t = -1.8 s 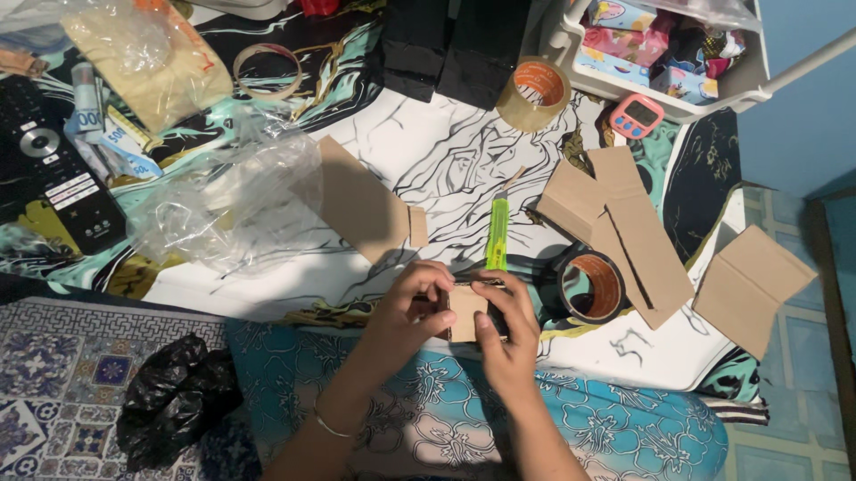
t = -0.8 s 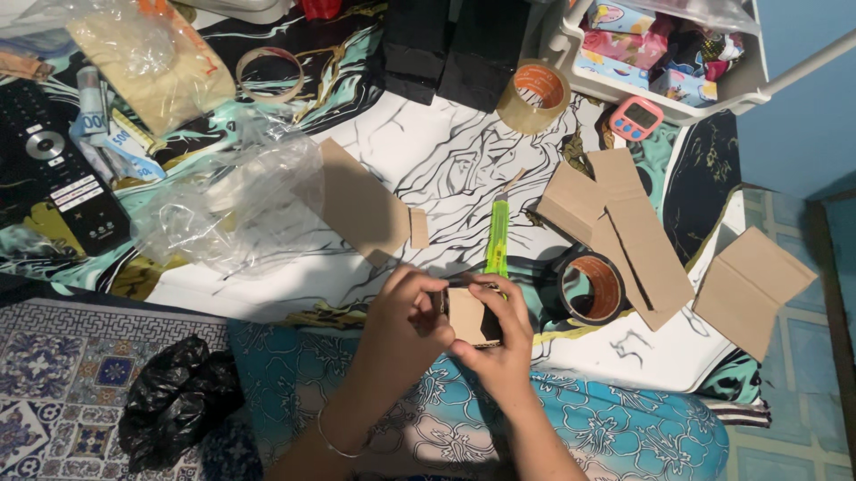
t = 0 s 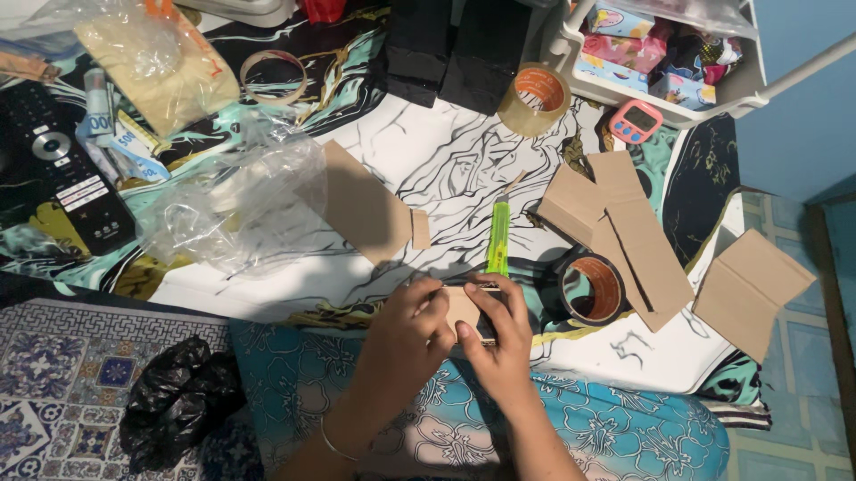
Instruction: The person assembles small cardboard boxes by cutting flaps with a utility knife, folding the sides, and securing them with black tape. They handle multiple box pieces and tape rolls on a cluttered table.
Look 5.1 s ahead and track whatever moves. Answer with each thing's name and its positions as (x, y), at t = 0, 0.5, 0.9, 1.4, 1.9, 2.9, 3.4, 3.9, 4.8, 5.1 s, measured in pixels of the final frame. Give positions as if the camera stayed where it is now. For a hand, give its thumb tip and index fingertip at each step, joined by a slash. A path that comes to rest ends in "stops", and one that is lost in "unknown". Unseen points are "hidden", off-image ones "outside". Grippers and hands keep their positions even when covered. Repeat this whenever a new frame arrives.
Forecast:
small cardboard box with black tape: (468, 313) (466, 314) (468, 314) (449, 280) (450, 259) stops
green utility knife: (499, 238) (499, 238) (499, 238) (499, 238) (535, 266) (619, 268) (654, 299) (590, 348) (577, 327) (571, 324)
black tape roll: (587, 287) (587, 287) (587, 287) (587, 287) (587, 287) (581, 268) (589, 270) stops
left hand: (445, 321)/(444, 294) (452, 316)/(447, 290) (455, 314)/(449, 297) (449, 320)/(427, 263) (500, 341)/(475, 299) (537, 322)/(527, 317) (543, 308)/(531, 297) (543, 308)/(523, 302) stops
right hand: (459, 323)/(470, 289) (461, 322)/(468, 294) (459, 324)/(468, 293) (525, 303)/(532, 273) (526, 314)/(527, 301) (593, 297)/(604, 282) (608, 319)/(613, 310) (581, 366)/(580, 361) (569, 346)/(569, 343) (563, 347)/(569, 347)

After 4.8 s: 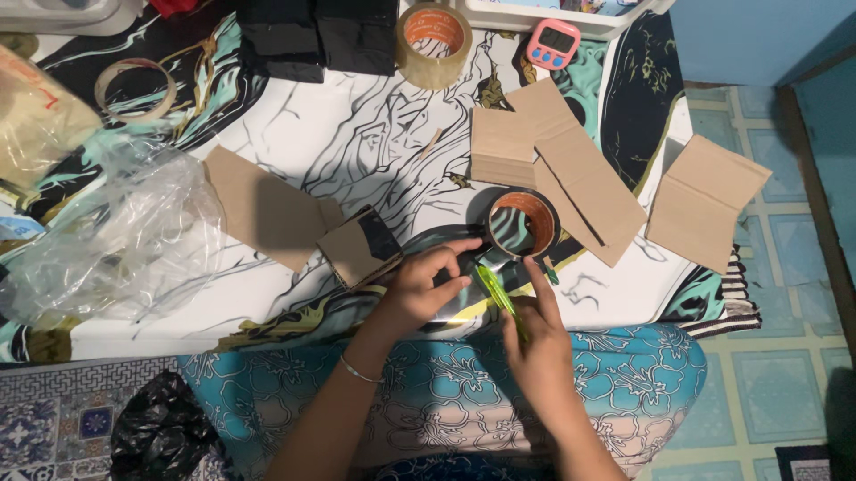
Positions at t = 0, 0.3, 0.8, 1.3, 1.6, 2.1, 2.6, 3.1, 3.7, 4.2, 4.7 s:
small cardboard box with black tape: (361, 249) (361, 249) (361, 249) (361, 249) (374, 259) (393, 273) (390, 277) (394, 273) stops
green utility knife: (499, 297) (493, 295) (474, 297) (453, 332) (436, 360) stops
strip of black tape: (464, 261) (462, 256) (448, 311) (439, 311) (415, 301) (405, 312) (420, 315) (391, 324) (391, 325) (393, 323) (403, 313)
left hand: (466, 282)/(448, 279) (466, 283)/(446, 280) (455, 338)/(437, 330) (344, 345)/(334, 300) (349, 303)/(324, 248) (381, 345)/(349, 293) (369, 327)/(353, 297) (378, 349)/(357, 300) (378, 326)/(358, 296) (371, 325)/(361, 295) (364, 329)/(362, 296)
right hand: (507, 314)/(509, 309) (503, 315)/(509, 313) (493, 313)/(504, 280) (454, 313)/(454, 313) (433, 297)/(433, 298) (408, 303)/(410, 301) (435, 325)/(440, 308) (411, 326)/(417, 314) (408, 320)/(408, 308) (407, 313)/(410, 301) (406, 309)/(434, 261)

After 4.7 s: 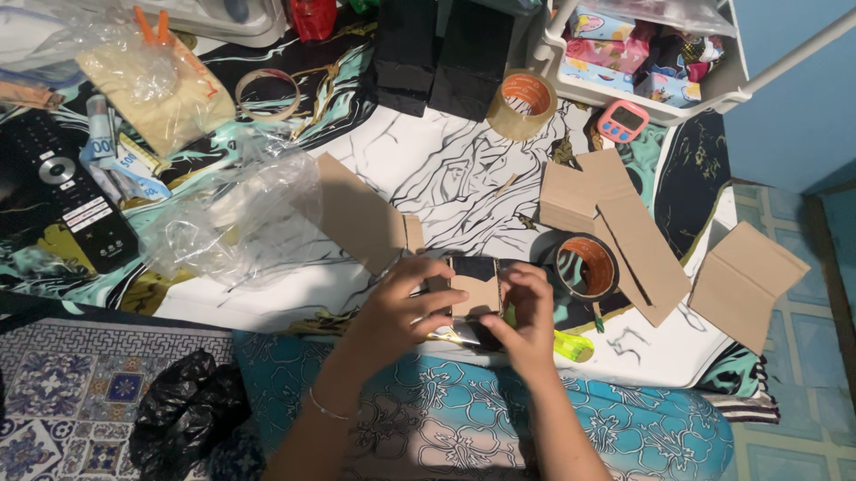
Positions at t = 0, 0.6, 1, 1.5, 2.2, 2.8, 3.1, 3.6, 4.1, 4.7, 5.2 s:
small cardboard box with black tape: (472, 290) (473, 290) (475, 290) (474, 288) (450, 278) (477, 285) (457, 287) (465, 285) (491, 283) (439, 275) (439, 275)
strip of black tape: (479, 321) (480, 310) (480, 307) (479, 306) (444, 278) hidden hidden hidden hidden hidden hidden
flat cardboard rectangle: (352, 214) (352, 214) (352, 214) (352, 214) (352, 214) (352, 214) (352, 214) (352, 214) (360, 205) (364, 179) (381, 197)
small cardboard scrap: (413, 232) (413, 232) (413, 232) (413, 232) (413, 232) (413, 232) (427, 246) (458, 275) hidden hidden hidden
thin cardboard sliver: (508, 183) (508, 183) (508, 183) (508, 183) (508, 183) (508, 183) (508, 183) (508, 183) (508, 183) (507, 184) (520, 218)
left hand: (451, 327)/(462, 295) (448, 324)/(463, 296) (447, 323)/(462, 297) (444, 323)/(461, 295) (448, 299)/(426, 257) (374, 300)/(366, 280) (419, 254)/(418, 228) (463, 313)/(445, 277) (386, 273)/(375, 239) (360, 244)/(366, 222) (306, 272)/(286, 236)
right hand: (481, 318)/(515, 278) (477, 313)/(512, 258) (464, 317)/(506, 260) (475, 300)/(505, 257) (497, 311)/(522, 258) (479, 307)/(512, 246) (449, 317)/(484, 247) (454, 320)/(496, 253) (505, 305)/(546, 251) (488, 215)/(485, 190) (512, 229)/(513, 223)

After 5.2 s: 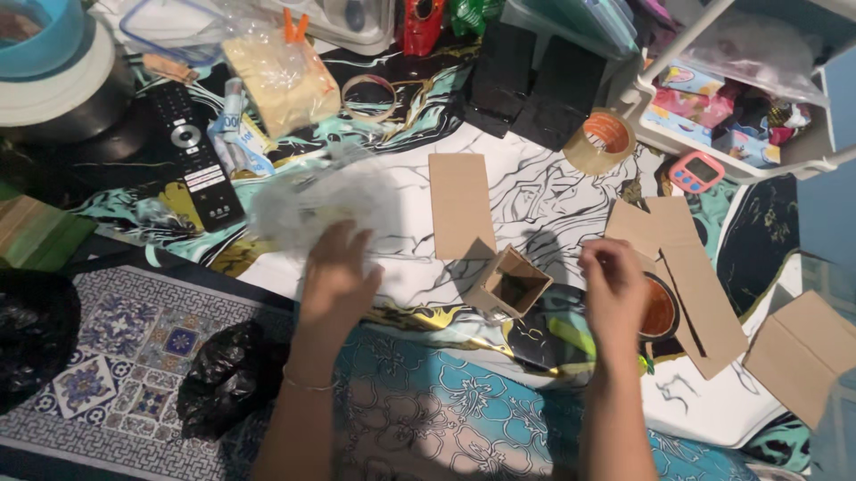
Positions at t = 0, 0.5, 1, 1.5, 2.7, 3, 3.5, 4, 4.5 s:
small cardboard box with black tape: (510, 283) (510, 283) (510, 283) (500, 295) (517, 294) (517, 294) (517, 294) (517, 294) (498, 305)
creased cardboard piece: (633, 228) (633, 228) (633, 228) (663, 211) (553, 400) (553, 386) (562, 406) (586, 355) (557, 337)
flat cardboard rectangle: (461, 204) (461, 204) (468, 202) (463, 184) stops
clear plastic bag: (325, 207) (363, 211) stops
left hand: (383, 263)/(373, 227) (453, 281)/(459, 242) (458, 271)/(462, 246) (463, 325)/(467, 240) (511, 419)/(532, 388) (518, 405)/(526, 371) (522, 418)/(528, 379) (523, 379)/(521, 308) (516, 347)/(516, 264)
right hand: (583, 255)/(585, 249) (549, 307)/(561, 279) (566, 340)/(593, 307) (630, 217)/(631, 221) (555, 412)/(579, 371) outside/(566, 377) (566, 414)/(571, 388) (593, 383)/(591, 356) (556, 355)/(557, 333)

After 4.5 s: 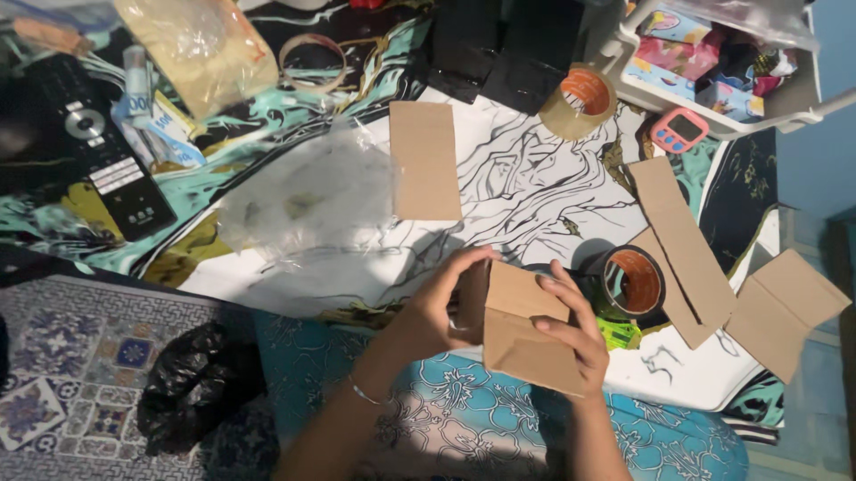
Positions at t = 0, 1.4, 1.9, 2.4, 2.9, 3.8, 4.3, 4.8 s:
small cardboard box with black tape: (471, 299) (507, 346) (504, 336) (509, 341) (518, 350) (523, 353) (524, 350) (524, 343)
creased cardboard piece: (535, 327) (565, 302) (578, 343) (584, 365) (594, 383) (591, 378) (592, 373) (606, 375)
left hand: (492, 343)/(489, 253) (508, 314)/(501, 278) (520, 353)/(505, 281) (537, 383)/(512, 292) (545, 401)/(524, 306) (546, 400)/(532, 311) (547, 389)/(533, 314) (548, 396)/(527, 301)
right hand: (535, 346)/(535, 323) (602, 320)/(566, 294) (647, 370)/(569, 328) (577, 384)/(574, 345) (612, 397)/(593, 357) (582, 390)/(589, 358) (593, 387)/(589, 356) (612, 390)/(603, 350)

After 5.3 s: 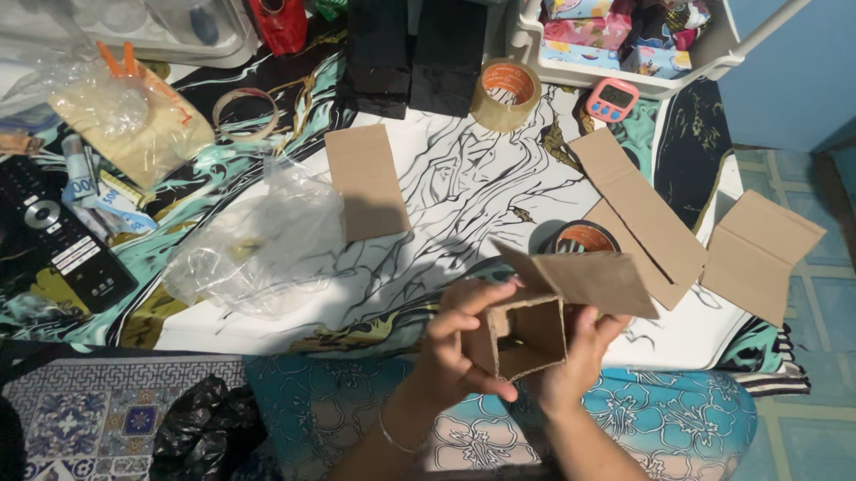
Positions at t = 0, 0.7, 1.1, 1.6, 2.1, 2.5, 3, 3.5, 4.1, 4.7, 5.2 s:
small cardboard box with black tape: (516, 337) (524, 349) (526, 360) (516, 346) (452, 292) (434, 296) (436, 296) (454, 302) (465, 323) (456, 310) (462, 310)
green utility knife: (579, 301) (579, 301) (579, 301) (579, 301) (579, 301) (579, 301) (579, 301) (579, 301) (579, 301) (579, 301) (585, 266)
strip of black tape: hidden hidden hidden hidden hidden hidden hidden hidden (482, 320) (471, 296) (478, 299)
creased cardboard piece: (582, 279) (611, 328) (606, 347) (604, 315) (532, 313) (493, 321) (490, 315) (489, 294) (489, 267) (462, 241) (476, 248)
left hand: (512, 406)/(474, 319) (499, 387)/(491, 342) (519, 375)/(484, 334) (506, 391)/(481, 295) (460, 340)/(408, 259) (447, 321)/(430, 255) (439, 324)/(441, 274) (447, 313)/(443, 264) (453, 299)/(445, 274) (434, 287)/(432, 267) (446, 285)/(434, 268)
right hand: (598, 309)/(620, 280) (630, 349)/(591, 318) (625, 374)/(626, 348) (613, 339)/(634, 316) (544, 324)/(550, 316) (500, 340)/(519, 320) (488, 342)/(504, 313) (514, 330)/(501, 296) (539, 273)/(513, 272) (532, 318)/(525, 286) (524, 296)/(536, 258)

